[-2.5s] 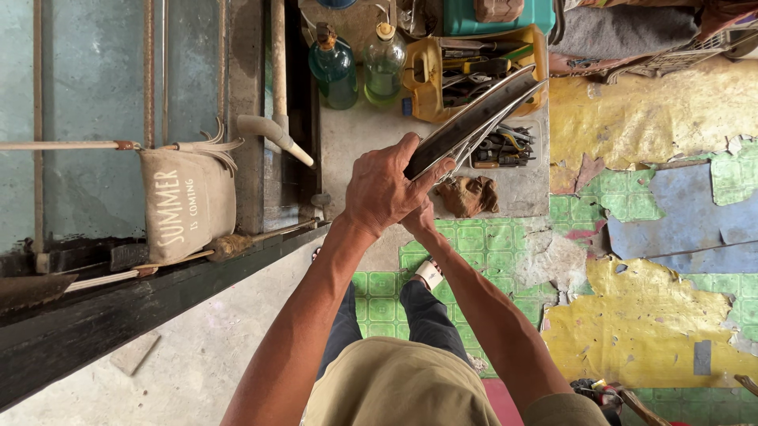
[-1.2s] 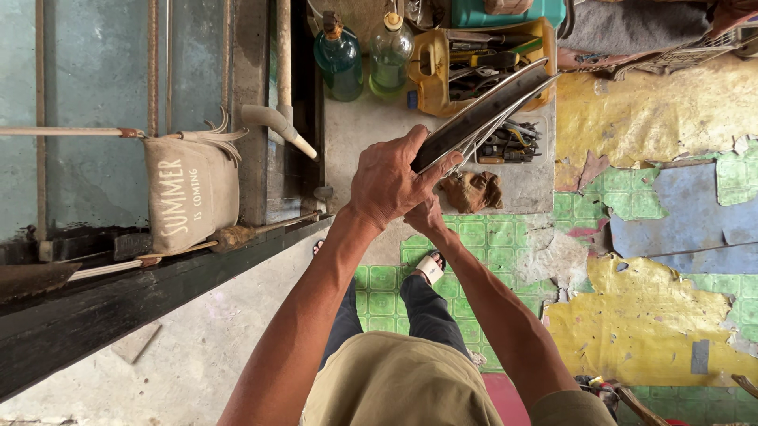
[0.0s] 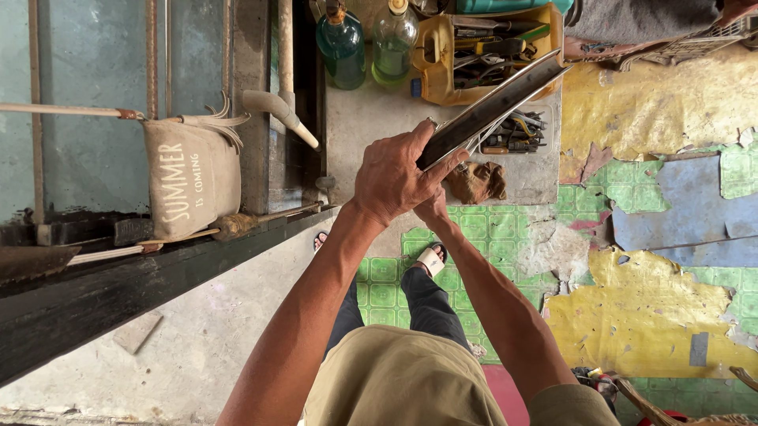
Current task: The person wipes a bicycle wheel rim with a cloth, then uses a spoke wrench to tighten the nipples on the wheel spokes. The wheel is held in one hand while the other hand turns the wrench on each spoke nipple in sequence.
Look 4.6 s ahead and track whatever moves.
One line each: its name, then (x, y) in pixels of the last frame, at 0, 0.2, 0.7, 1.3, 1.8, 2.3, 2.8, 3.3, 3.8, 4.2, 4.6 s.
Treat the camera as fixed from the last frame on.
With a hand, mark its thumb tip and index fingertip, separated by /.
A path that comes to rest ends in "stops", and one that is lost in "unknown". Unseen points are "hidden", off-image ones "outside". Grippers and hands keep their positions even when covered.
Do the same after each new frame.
right hand: (396, 185)/(409, 168) (396, 186)/(404, 169) (396, 186)/(405, 170) (393, 185)/(402, 160) (397, 188)/(400, 180) (403, 181)/(407, 181) (398, 186)/(403, 181) (398, 185)/(410, 188) (397, 186)/(411, 185) (396, 185)/(409, 171) (396, 184)/(409, 173)

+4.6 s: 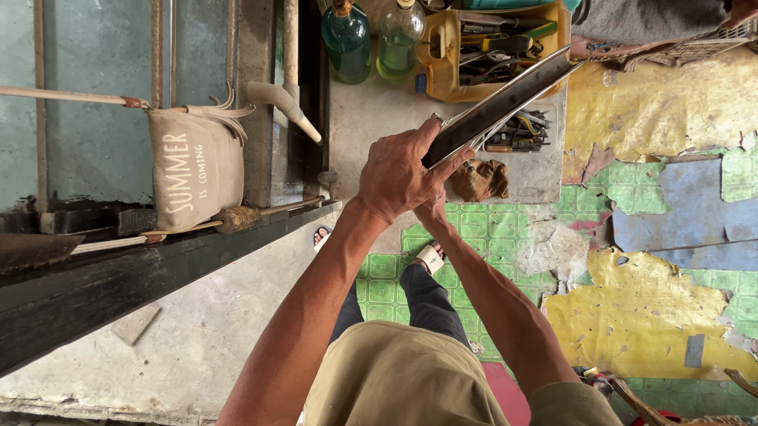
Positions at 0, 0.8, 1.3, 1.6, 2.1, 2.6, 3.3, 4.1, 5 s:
metal spoked bicycle wheel: (487, 114) (484, 110) (485, 111) (483, 112) (483, 111) (472, 127) (460, 134) stops
left hand: (472, 155)/(439, 143) (469, 153)/(435, 138) (468, 156)/(433, 143) (468, 154)/(433, 142) (467, 156)/(430, 145) (451, 167)/(432, 148) (484, 145)/(464, 114) (486, 150)/(476, 116) (487, 149)/(475, 117)

